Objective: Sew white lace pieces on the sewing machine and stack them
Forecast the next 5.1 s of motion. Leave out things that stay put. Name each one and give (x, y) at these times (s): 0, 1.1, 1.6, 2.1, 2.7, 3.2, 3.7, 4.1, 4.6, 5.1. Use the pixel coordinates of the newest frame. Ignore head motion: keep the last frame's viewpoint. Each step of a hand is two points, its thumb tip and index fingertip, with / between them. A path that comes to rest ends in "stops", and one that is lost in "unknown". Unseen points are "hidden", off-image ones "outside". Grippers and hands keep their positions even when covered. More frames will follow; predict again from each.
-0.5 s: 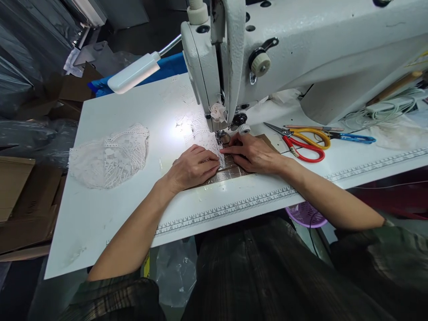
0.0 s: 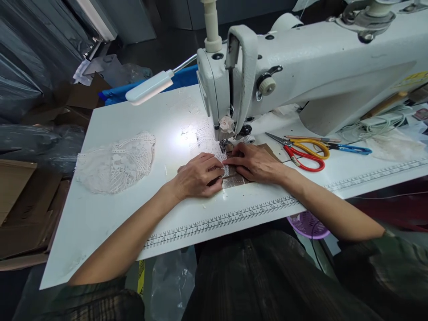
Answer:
white lace piece: (212, 151) (208, 147) (206, 143) (204, 140) (209, 136) (204, 138) stops
white lace piece: hidden hidden hidden hidden hidden (130, 162) (126, 166) (204, 209) (226, 183) (229, 174)
left hand: (222, 178)/(224, 177) (221, 173)/(225, 162) (223, 170)/(223, 156) (223, 170)/(223, 153) (226, 168)/(220, 147) (136, 153)/(122, 153) (103, 156)/(106, 154) (193, 206)/(204, 204) (193, 176)/(205, 180) (214, 186)/(213, 174)
right hand: (234, 167)/(222, 164) (233, 164)/(222, 159) (236, 160)/(226, 155) (237, 150)/(231, 150) (240, 159)/(234, 153) unknown

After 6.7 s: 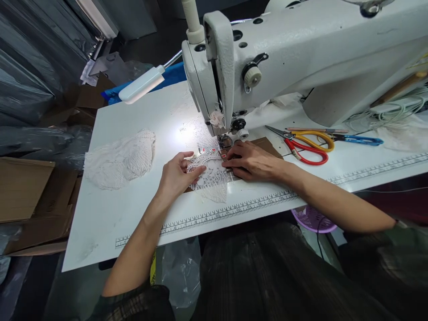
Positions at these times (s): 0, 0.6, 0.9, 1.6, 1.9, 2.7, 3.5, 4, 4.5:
white lace piece: (209, 173) (211, 174) (210, 173) (211, 174) (210, 172) (217, 174) (217, 169) (218, 168) (217, 162)
left hand: (208, 167)/(197, 156) (207, 167)/(196, 155) (207, 167)/(196, 156) (203, 167)/(196, 155) (199, 166)/(195, 154) (219, 168)/(222, 158) (217, 162)/(223, 150) (218, 161)/(222, 150) (220, 164)/(224, 157)

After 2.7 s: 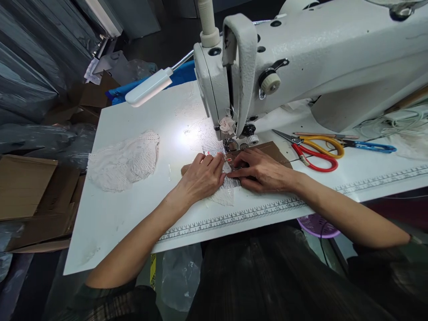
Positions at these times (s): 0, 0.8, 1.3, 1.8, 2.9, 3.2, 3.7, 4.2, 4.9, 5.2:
white lace piece: (222, 178) (222, 173) (223, 172) (222, 165) (214, 159) (216, 156) (215, 157) (217, 151) stops
left hand: (224, 172)/(227, 162) (222, 166)/(228, 154) (223, 165)/(227, 154) (225, 168)/(229, 161) (210, 146)/(211, 143) (226, 175)/(224, 172) (225, 171)/(226, 170) (221, 162)/(220, 163) (223, 167)/(224, 167) (225, 173)/(227, 173)
right hand: (240, 179)/(226, 178) (238, 171)/(225, 169) (238, 170)/(225, 167) (239, 169)/(225, 165) (247, 162)/(235, 151) (251, 162)/(238, 152) (230, 167)/(231, 168) (240, 173)/(228, 170) (239, 176)/(224, 172) (242, 176)/(229, 174)

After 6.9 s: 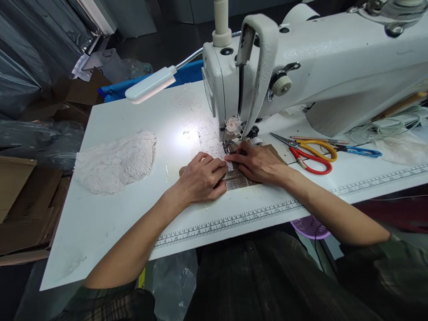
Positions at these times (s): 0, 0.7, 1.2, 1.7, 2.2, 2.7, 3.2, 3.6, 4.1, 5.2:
white lace piece: (214, 149) (211, 146) (209, 142) (208, 139) (204, 134) (205, 138) (209, 139) stops
white lace piece: hidden hidden hidden hidden hidden hidden (135, 160) (209, 172) (209, 170) (238, 173)
left hand: (225, 179)/(227, 172) (226, 175)/(228, 164) (227, 172)/(227, 158) (227, 171)/(226, 153) (226, 168)/(222, 144) (201, 156)/(192, 139) (129, 154)/(135, 160) (188, 163)/(192, 156) (182, 157)/(183, 158) (213, 170)/(209, 158)

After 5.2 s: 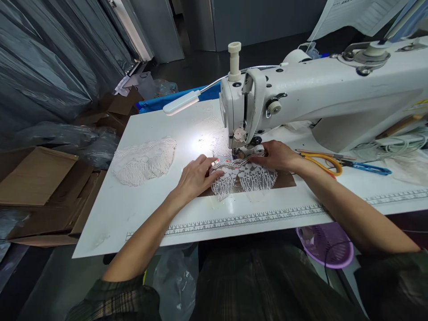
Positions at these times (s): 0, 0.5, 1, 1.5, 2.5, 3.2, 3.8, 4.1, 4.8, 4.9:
white lace piece: (243, 177) (241, 175) (240, 182) (220, 186) (221, 179) (220, 180) (221, 180) (220, 180) (227, 183) (226, 182)
left hand: (221, 172)/(218, 162) (225, 182)/(231, 175) (229, 182)/(229, 174) (216, 180)/(213, 166) (219, 177)/(210, 162) (217, 176)/(211, 163) (217, 177)/(212, 163) (217, 177)/(211, 163) (226, 178)/(229, 173) (228, 179)/(232, 171)
right hand: (249, 161)/(257, 162) (256, 166)/(267, 165) (241, 164)/(246, 164) (242, 174)/(234, 168) (240, 172)/(231, 170) (243, 174)/(232, 172) (244, 175)/(232, 172) (245, 184)/(232, 183) stops

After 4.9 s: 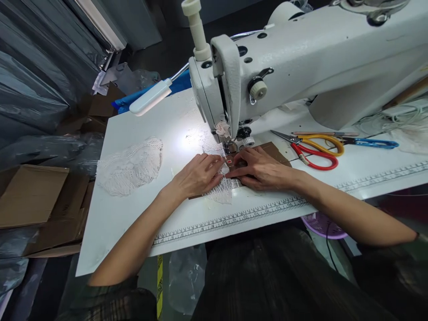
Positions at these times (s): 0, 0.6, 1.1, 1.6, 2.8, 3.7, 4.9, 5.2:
white lace piece: (220, 180) (224, 177) (224, 175) (223, 173) (224, 165) (216, 156) (218, 153) (217, 152)
left hand: (222, 177)/(226, 167) (227, 171)/(227, 157) (226, 171)/(227, 156) (226, 170)/(227, 156) (225, 159)/(222, 146) (226, 175)/(223, 177) stops
right hand: (241, 179)/(226, 178) (238, 174)/(228, 172) (237, 175)/(228, 171) (237, 173)/(227, 172) (235, 167)/(226, 159) (245, 158)/(237, 147) (242, 166)/(233, 167) (242, 163)/(227, 158)

